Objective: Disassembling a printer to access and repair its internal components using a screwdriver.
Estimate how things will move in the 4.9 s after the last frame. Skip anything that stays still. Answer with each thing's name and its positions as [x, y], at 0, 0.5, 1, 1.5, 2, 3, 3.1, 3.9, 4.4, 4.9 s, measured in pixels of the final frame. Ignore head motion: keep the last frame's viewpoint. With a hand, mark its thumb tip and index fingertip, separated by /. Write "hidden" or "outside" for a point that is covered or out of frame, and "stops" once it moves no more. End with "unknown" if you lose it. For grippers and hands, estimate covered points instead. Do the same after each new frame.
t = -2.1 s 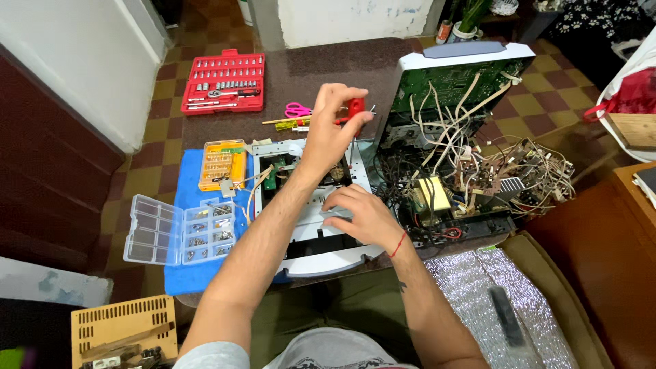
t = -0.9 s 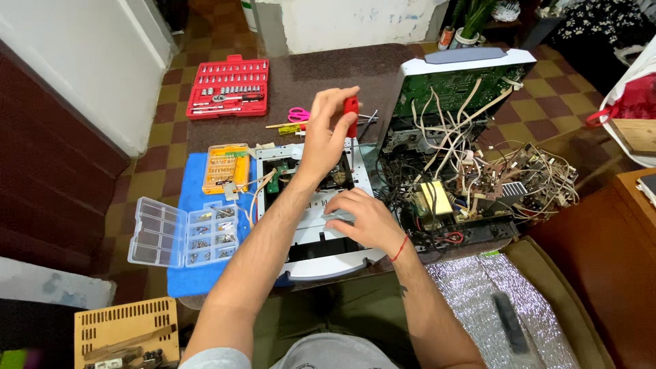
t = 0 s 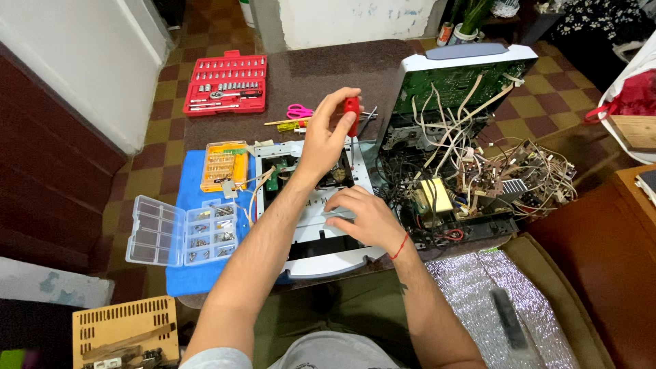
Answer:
red-handled screwdriver: [352, 130] [353, 131] [359, 130] [357, 131] [361, 130] [367, 129] [364, 130] stops
left hand: [353, 110]/[357, 89] [363, 116]/[358, 90] [359, 117]/[349, 75] [350, 120]/[329, 73] [325, 186]/[324, 174] [323, 198]/[327, 186] stops
right hand: [326, 220]/[327, 213] [327, 219]/[327, 213] [370, 116]/[377, 75] [350, 112]/[344, 97] [364, 105]/[348, 88] [364, 98]/[362, 94] [375, 99]/[357, 92] [363, 108]/[351, 84] [359, 109]/[348, 90] [358, 103]/[357, 90]

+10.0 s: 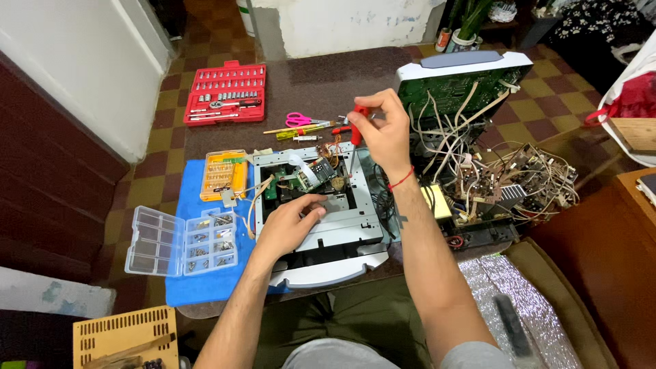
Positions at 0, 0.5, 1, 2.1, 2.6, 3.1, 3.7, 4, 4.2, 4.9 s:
right hand: [352, 113]/[359, 102] [352, 115]/[359, 101] [361, 111]/[360, 102] [367, 109]/[361, 102] [365, 108]/[355, 97] [355, 113]/[361, 104] [358, 113]/[367, 102] [353, 117]/[363, 102] stops

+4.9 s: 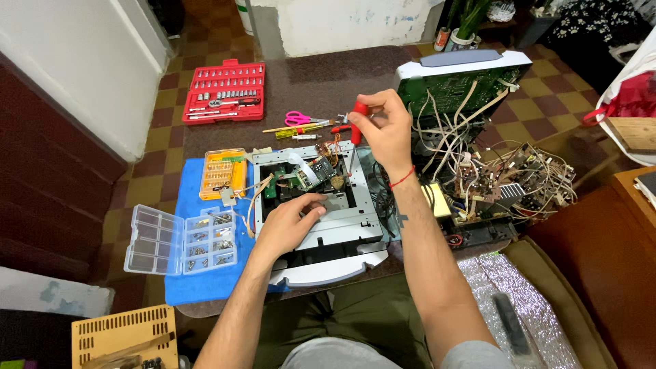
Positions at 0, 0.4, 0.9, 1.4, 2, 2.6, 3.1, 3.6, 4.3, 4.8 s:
right hand: [352, 114]/[363, 100] [349, 114]/[361, 104] [357, 113]/[353, 104] [353, 118]/[349, 108] [350, 118]/[359, 104] [358, 116]/[358, 109] [361, 114]/[362, 107] [359, 113]/[363, 105] [363, 113]/[363, 106] [353, 114]/[357, 109]

